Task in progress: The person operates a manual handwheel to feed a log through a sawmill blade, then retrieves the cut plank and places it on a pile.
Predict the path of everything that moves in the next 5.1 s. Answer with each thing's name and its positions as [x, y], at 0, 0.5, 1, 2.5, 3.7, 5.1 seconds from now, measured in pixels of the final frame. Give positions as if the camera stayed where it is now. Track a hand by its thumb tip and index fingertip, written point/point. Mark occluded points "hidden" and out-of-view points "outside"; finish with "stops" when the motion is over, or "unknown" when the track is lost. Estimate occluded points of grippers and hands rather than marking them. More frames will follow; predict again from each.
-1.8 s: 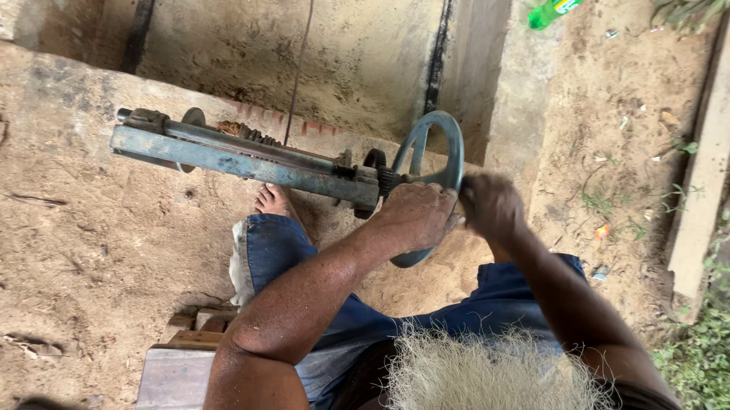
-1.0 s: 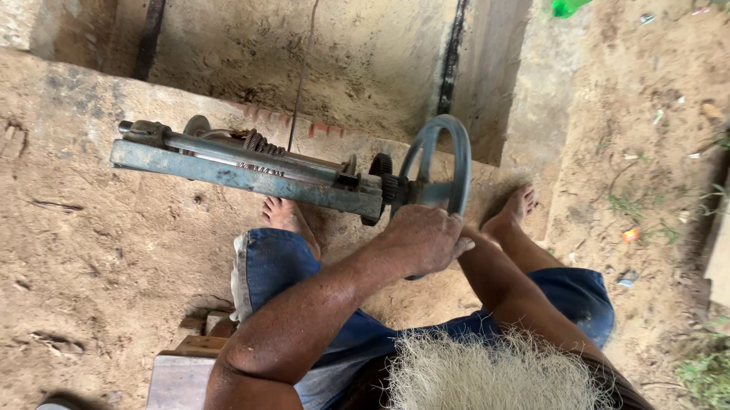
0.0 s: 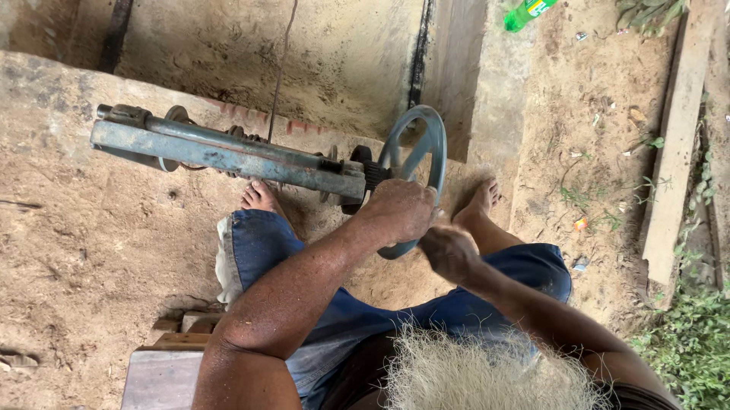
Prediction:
right hand: [424, 242]/[418, 241] [385, 190]/[386, 190] [427, 136]/[432, 125] [382, 203]/[381, 199] [429, 135]/[437, 124] [432, 224]/[439, 214]

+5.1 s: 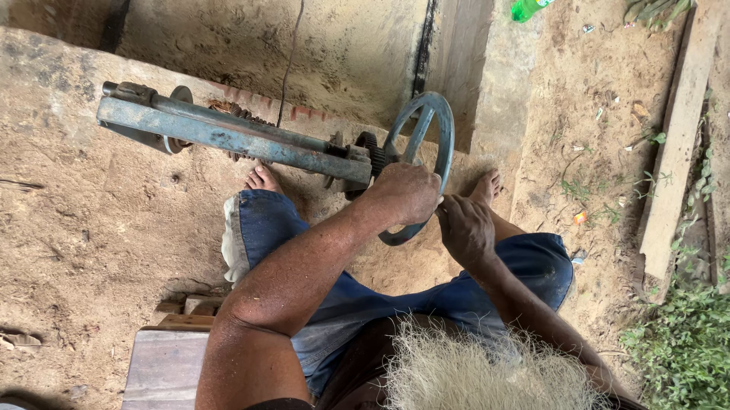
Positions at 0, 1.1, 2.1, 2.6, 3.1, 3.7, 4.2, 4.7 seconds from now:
right hand: [437, 209]/[444, 199] [401, 234]/[403, 222] [393, 160]/[397, 153] [417, 123]/[420, 110] [447, 127]/[452, 115] [448, 162]/[458, 158] [424, 220]/[433, 221] [407, 236]/[409, 231]

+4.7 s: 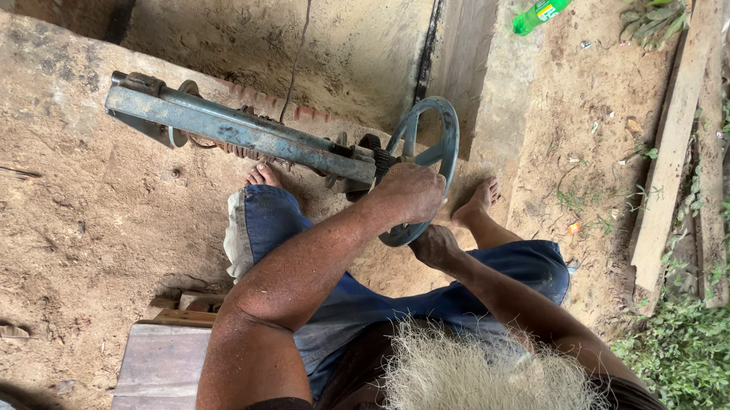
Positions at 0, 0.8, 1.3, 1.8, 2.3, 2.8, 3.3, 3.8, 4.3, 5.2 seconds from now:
left hand: [426, 202]/[422, 196] [425, 205]/[418, 202] [426, 205]/[411, 207] [436, 202]/[421, 203] [429, 202]/[423, 199] [434, 208]/[420, 201] [439, 199]/[422, 197] [416, 201]/[409, 203] [406, 187]/[391, 190] [326, 258]/[308, 229]
right hand: [407, 238]/[409, 233] [387, 185]/[387, 183] [397, 160]/[398, 157] [430, 124]/[435, 117] [449, 195]/[451, 193] [384, 190]/[386, 187] [443, 129]/[447, 119] [408, 241]/[412, 236] [452, 187]/[432, 185] [444, 186]/[435, 193]

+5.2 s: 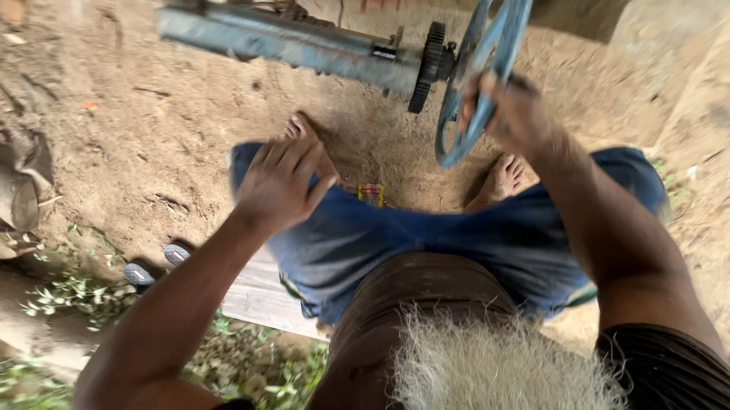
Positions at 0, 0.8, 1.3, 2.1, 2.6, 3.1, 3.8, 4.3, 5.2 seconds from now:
left hand: [329, 175]/[312, 144] [283, 148]/[274, 122] outside outside outside unknown
right hand: [491, 88]/[479, 99] [499, 103]/[505, 106] [407, 72]/[430, 74] outside outside outside unknown

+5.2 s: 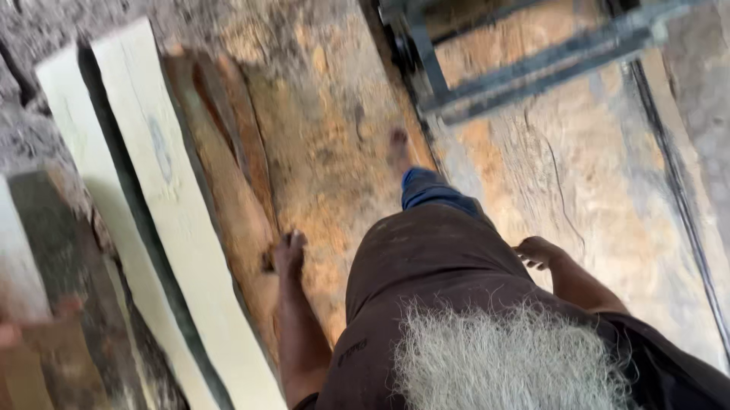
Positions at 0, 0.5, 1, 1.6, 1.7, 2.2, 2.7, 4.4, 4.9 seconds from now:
left hand: [300, 228]/[301, 231] [268, 101]/[274, 112] outside outside outside outside outside outside outside
right hand: [501, 249]/[504, 250] outside outside outside outside outside outside outside unknown

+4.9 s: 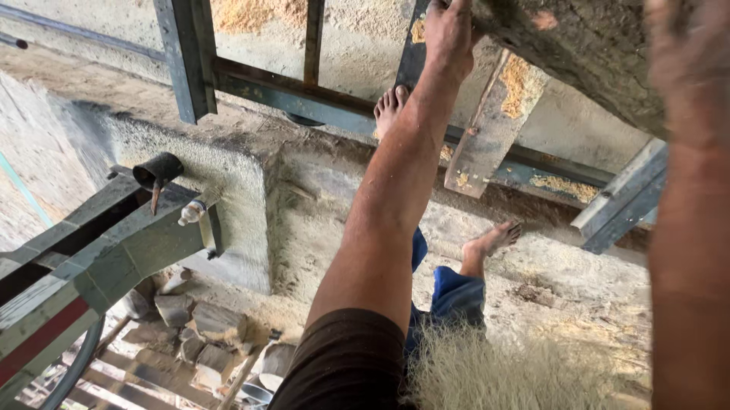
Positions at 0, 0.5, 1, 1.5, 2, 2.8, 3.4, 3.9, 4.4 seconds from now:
long wood slab with bark: [576, 51] [573, 87] [526, 167] [445, 182] [444, 164] [390, 75] [532, 145] [563, 150] [548, 157]
left hand: outside [445, 3]/[447, 9] [441, 129]/[422, 118] [469, 286]/[456, 266] [290, 115]/[302, 119] [293, 4]/[318, 2] [432, 112]/[445, 110] [468, 118]/[464, 126] [487, 105]/[470, 95]

